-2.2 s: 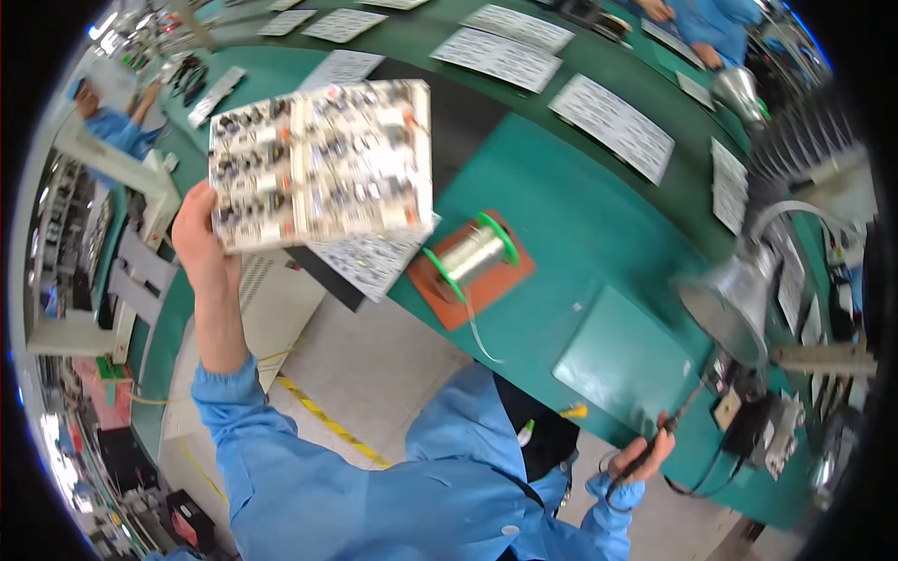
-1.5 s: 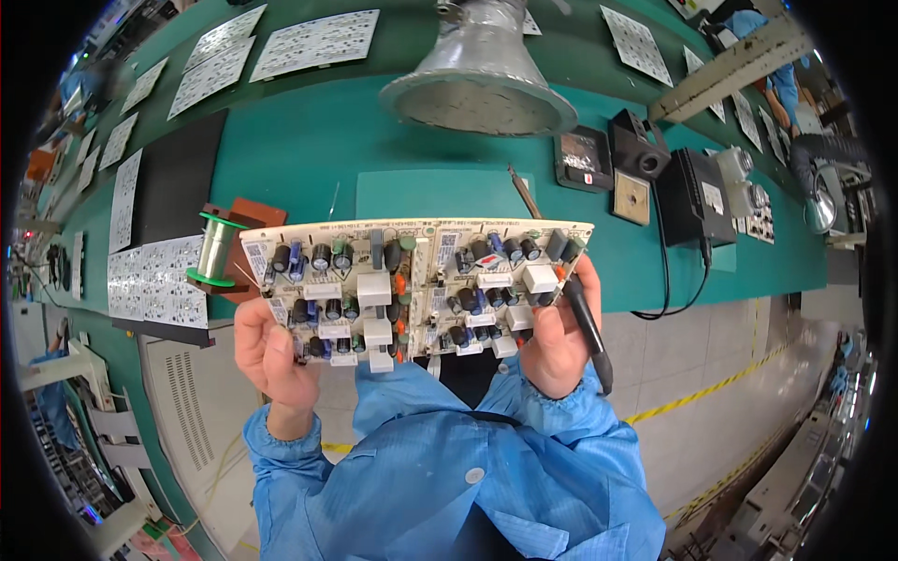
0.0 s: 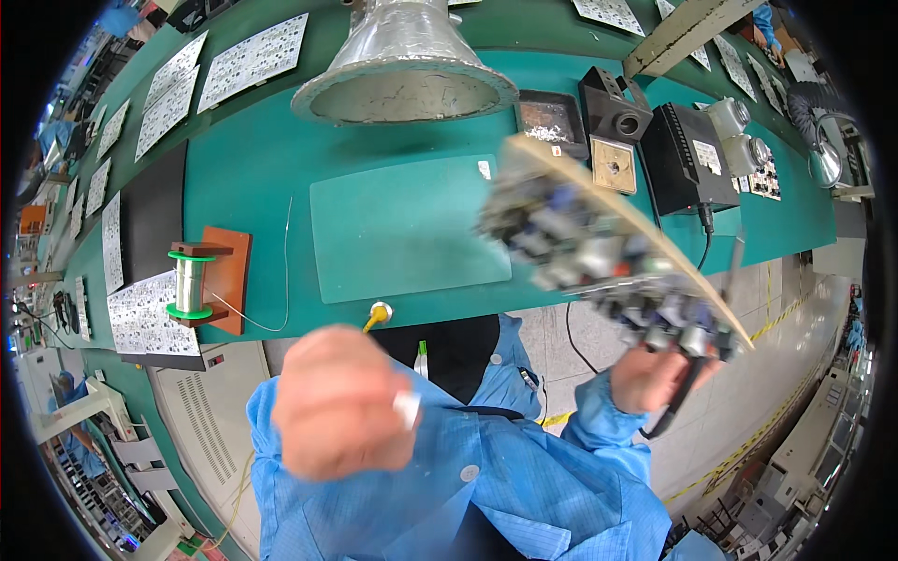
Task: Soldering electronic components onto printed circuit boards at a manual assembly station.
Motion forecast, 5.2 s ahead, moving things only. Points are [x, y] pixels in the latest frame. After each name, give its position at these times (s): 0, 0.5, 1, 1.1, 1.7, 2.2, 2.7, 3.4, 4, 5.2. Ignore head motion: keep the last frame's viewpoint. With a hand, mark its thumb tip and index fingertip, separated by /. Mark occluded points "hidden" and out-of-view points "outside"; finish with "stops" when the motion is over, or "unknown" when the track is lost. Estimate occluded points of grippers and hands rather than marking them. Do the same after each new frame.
circuit board panel with components: [617, 250] [673, 232] [683, 227] [682, 226] [678, 225] [647, 236] [624, 294] [364, 336] [423, 320] [409, 294]
black-handled soldering iron: [702, 351] [721, 364] [721, 367] [721, 367] [718, 368] [734, 356] [730, 388] [556, 389] [575, 300] [464, 318]
left hand: [434, 384]/[409, 386] [552, 151]/[548, 147] [546, 150]/[543, 142] [547, 146]/[543, 138] [531, 139]/[521, 132] [510, 311]/[508, 311] [543, 471]/[565, 376] [342, 432]/[345, 348] [368, 379]/[389, 326] [373, 274]/[380, 248]
right hand: [676, 350]/[713, 333] [710, 351]/[742, 349] [714, 346]/[747, 348] [714, 346]/[746, 348] [710, 345]/[744, 346] [703, 356]/[751, 353] [686, 400]/[721, 408] [470, 403]/[508, 422] [505, 319]/[512, 329] [474, 353]/[471, 317]

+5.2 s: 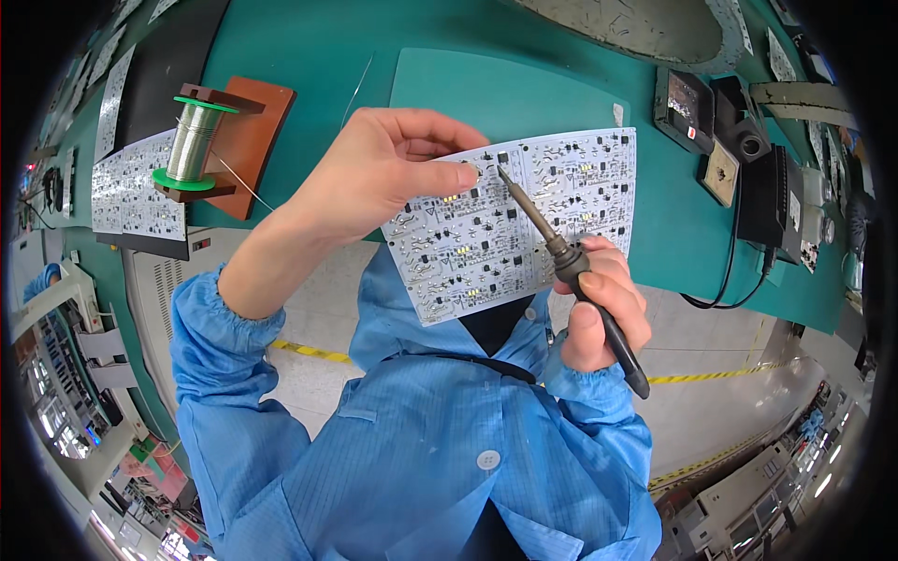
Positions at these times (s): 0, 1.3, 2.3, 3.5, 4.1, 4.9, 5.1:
circuit board panel with components: [516, 222] [517, 223] [577, 307] [584, 343] [592, 342] [626, 347] [625, 349]
black-handled soldering iron: [575, 273] [573, 260] [735, 305] [742, 409] stops
left hand: [476, 180]/[483, 151] [476, 175]/[481, 150] [492, 317]/[539, 285] [517, 323]/[511, 324] [629, 183]/[616, 181] [663, 133]/[675, 117] [672, 135]/[675, 121]
right hand: [578, 319]/[583, 275] [579, 293]/[583, 259] [680, 320]/[739, 319] [677, 470]/[718, 406] [703, 461]/[730, 404] [701, 410]/[737, 429] [698, 405]/[741, 430]

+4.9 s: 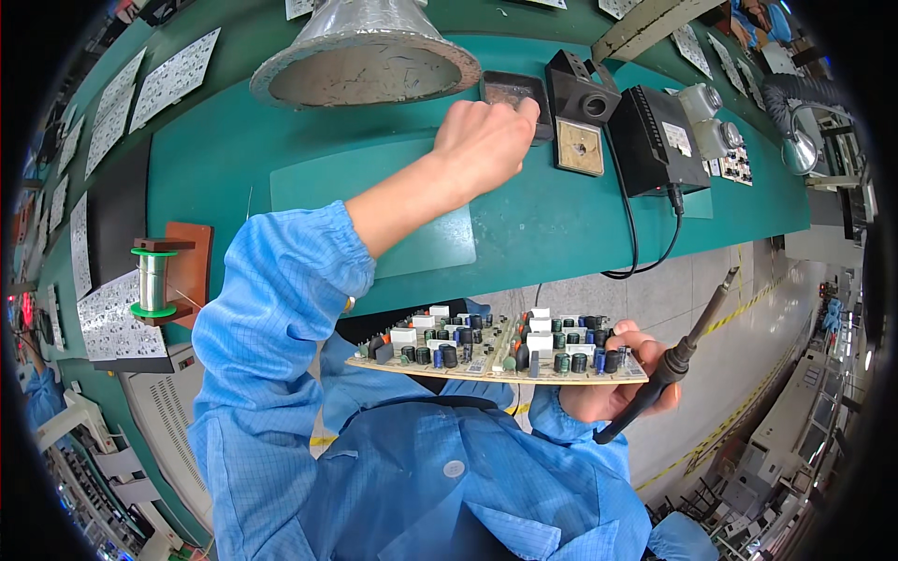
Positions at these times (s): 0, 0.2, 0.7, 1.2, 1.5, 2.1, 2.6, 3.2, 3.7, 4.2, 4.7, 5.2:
circuit board panel with components: [498, 348] [493, 349] [406, 275] [372, 263] stops
black-handled soldering iron: [673, 362] [668, 362] [578, 217] [506, 209] [498, 226] [415, 254] [413, 245] [411, 244] [478, 233] [529, 216] [404, 256] [405, 256]
solder wire strand: [250, 203] [250, 203] [250, 203] [250, 203] [248, 212] [311, 240] [312, 238] [307, 238] [303, 239] [313, 238] stops
left hand: [503, 143]/[508, 124] [503, 143]/[500, 129] [318, 300]/[309, 249] [266, 222]/[249, 214] [255, 223]/[255, 221] [315, 250]/[312, 247] [317, 248]/[314, 246] unknown
right hand: [621, 377]/[673, 379] [611, 373]/[676, 378] [535, 235]/[592, 190] [472, 235]/[500, 184] [484, 253]/[508, 203] [425, 266]/[423, 238] [420, 256]/[419, 232] [418, 254]/[418, 231] [490, 249]/[486, 220] [519, 228]/[529, 189] [409, 278]/[412, 247] [409, 277]/[413, 247]

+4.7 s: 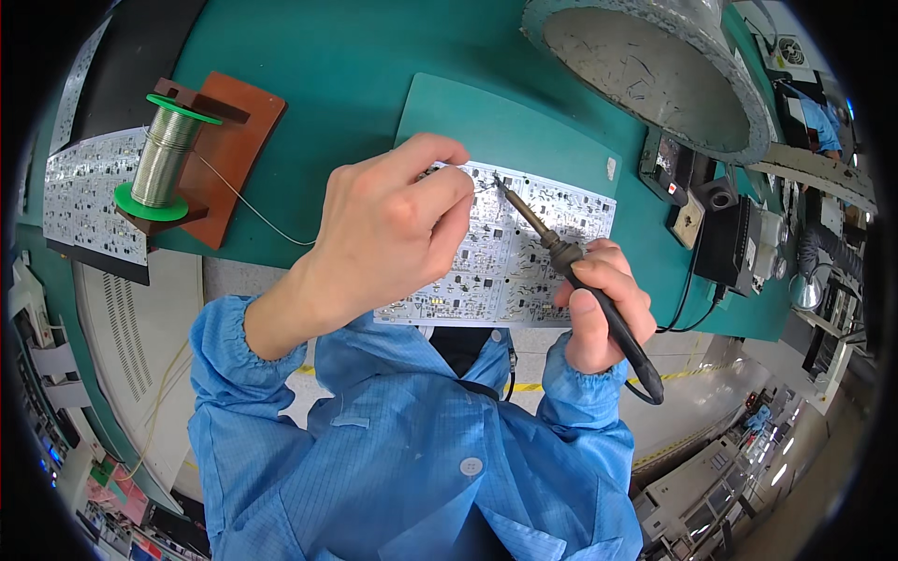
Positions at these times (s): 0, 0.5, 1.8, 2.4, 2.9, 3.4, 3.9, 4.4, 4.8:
circuit board panel with components: [495, 245] [495, 245] [495, 245] [495, 245] [495, 245] [495, 245] [494, 248] [509, 259] [297, 258]
black-handled soldering iron: [574, 269] [574, 269] [594, 286] [578, 272] [578, 273] [671, 272] [665, 257] stops
solder wire strand: [476, 191] [476, 191] [480, 197] [481, 191] [458, 174] [360, 106] [335, 149] stops
left hand: [453, 194]/[458, 191] [452, 194]/[458, 194] [454, 203]/[462, 198] [456, 203]/[460, 200] [441, 181]/[449, 174] [363, 148]/[370, 130] [386, 291]/[377, 279] [387, 324]/[389, 280] [100, 364]/[107, 273]
right hand: [577, 299]/[581, 262] [576, 297]/[581, 262] [607, 321]/[604, 280] [586, 302]/[579, 265] [590, 303]/[584, 266] [664, 259]/[685, 235] [660, 245]/[676, 224] stops

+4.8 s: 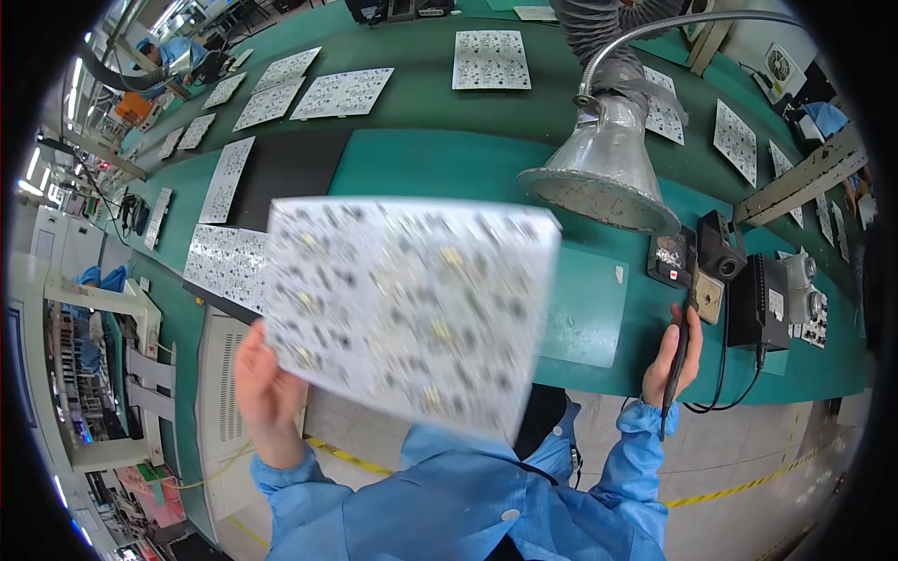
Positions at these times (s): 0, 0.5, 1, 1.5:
circuit board panel with components: [407, 311] [428, 115] [456, 125] [438, 112]
left hand: [271, 347]/[288, 310] [355, 122]/[362, 129] [513, 162]/[464, 128] [494, 142]/[451, 111]

